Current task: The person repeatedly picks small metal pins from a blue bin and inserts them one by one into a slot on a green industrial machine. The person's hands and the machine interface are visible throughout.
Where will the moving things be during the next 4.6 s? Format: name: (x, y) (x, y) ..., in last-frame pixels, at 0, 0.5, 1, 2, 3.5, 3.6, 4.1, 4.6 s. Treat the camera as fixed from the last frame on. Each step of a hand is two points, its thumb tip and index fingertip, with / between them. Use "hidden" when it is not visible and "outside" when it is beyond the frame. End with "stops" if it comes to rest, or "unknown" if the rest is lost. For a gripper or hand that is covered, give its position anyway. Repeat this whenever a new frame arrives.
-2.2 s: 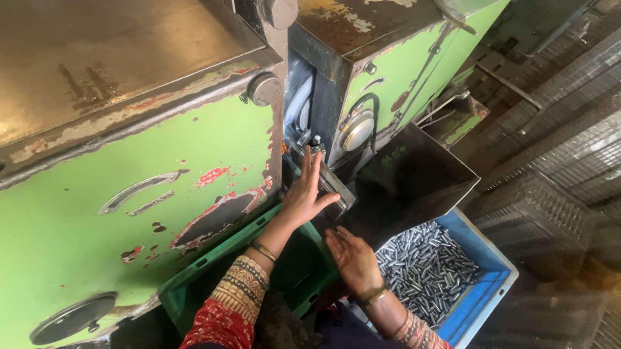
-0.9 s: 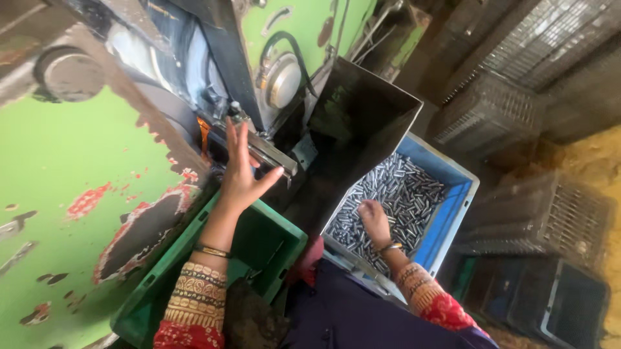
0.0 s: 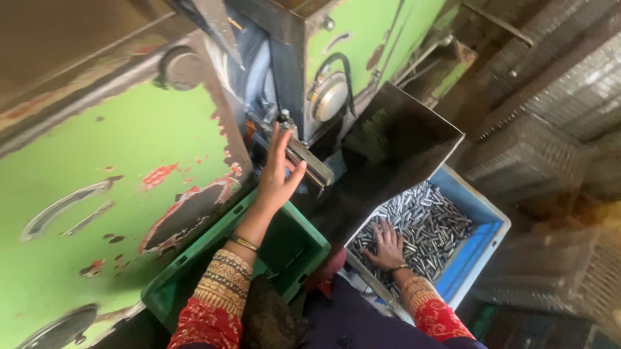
handful of small metal pins: hidden hidden hidden (401, 218) (333, 220) (330, 219) (348, 202) (343, 193)
left hand: (303, 162)/(285, 129) (297, 150)/(288, 127) (293, 141)/(291, 126) (292, 138)/(295, 128) (316, 174)/(275, 118) (314, 164)/(275, 117) (316, 167)/(280, 119) (324, 189)/(283, 124)
right hand: (353, 246)/(369, 212) (356, 259)/(358, 228) (358, 247)/(367, 227) (400, 209)/(392, 214) (335, 191)/(325, 201) (329, 191)/(321, 200) (356, 175)/(351, 189) (360, 165)/(344, 182)

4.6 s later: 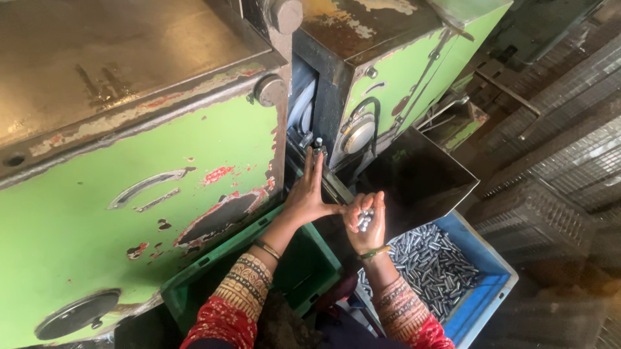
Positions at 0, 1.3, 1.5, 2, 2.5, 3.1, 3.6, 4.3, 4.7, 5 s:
handful of small metal pins: (365, 219) (349, 244) (353, 241) (347, 233) (347, 246) (346, 237) (348, 238) (349, 243) (345, 238) (348, 247)
left hand: (346, 214)/(317, 150) (340, 195)/(315, 150) (337, 191)/(315, 151) (345, 212)/(316, 150) (341, 196)/(318, 150) (344, 207)/(317, 151) (340, 193)/(317, 150) (339, 192)/(317, 151) (345, 208)/(319, 151) (342, 196)/(319, 151)
right hand: (383, 195)/(367, 209) (352, 232)/(342, 221) (358, 223)/(348, 218) (359, 210)/(351, 213) (356, 230)/(347, 222) (355, 213)/(347, 214) (356, 218)/(350, 213) (353, 221)/(347, 213) (353, 219)/(346, 218) (351, 231)/(342, 222)

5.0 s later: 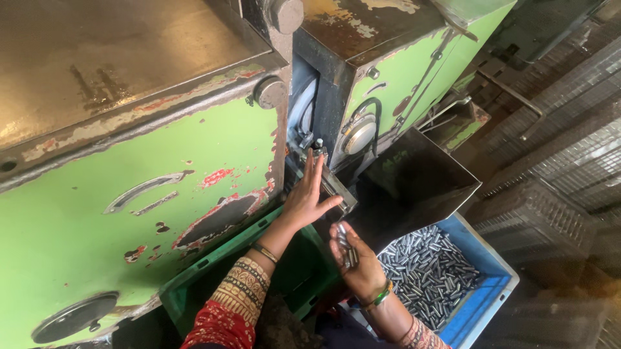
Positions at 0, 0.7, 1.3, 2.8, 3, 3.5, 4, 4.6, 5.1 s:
handful of small metal pins: (347, 251) (345, 251) (347, 242) (355, 244) (352, 238) (348, 252) (345, 235) hidden hidden
left hand: (342, 199)/(318, 153) (343, 203)/(317, 152) (345, 210)/(318, 153) (338, 193)/(320, 154) (342, 202)/(320, 154) (340, 198)/(320, 154) (345, 208)/(320, 154) (338, 193)/(321, 156) (345, 218)/(322, 155)
right hand: (351, 235)/(341, 225) (350, 236)/(339, 226) (355, 220)/(350, 224) (359, 225)/(350, 218) (356, 218)/(353, 216) (349, 243)/(341, 224) (353, 212)/(348, 214) (357, 226)/(352, 217) (355, 222)/(352, 221)

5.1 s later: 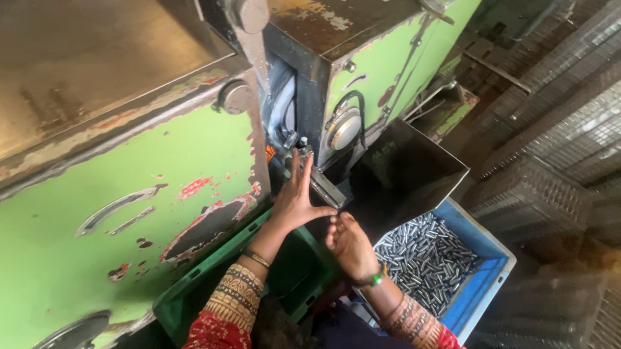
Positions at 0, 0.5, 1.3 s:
left hand: (336, 213)/(307, 152) (321, 211)/(297, 158) (313, 194)/(298, 157)
right hand: (346, 217)/(343, 216) (391, 271)/(419, 251) (376, 303)/(391, 271)

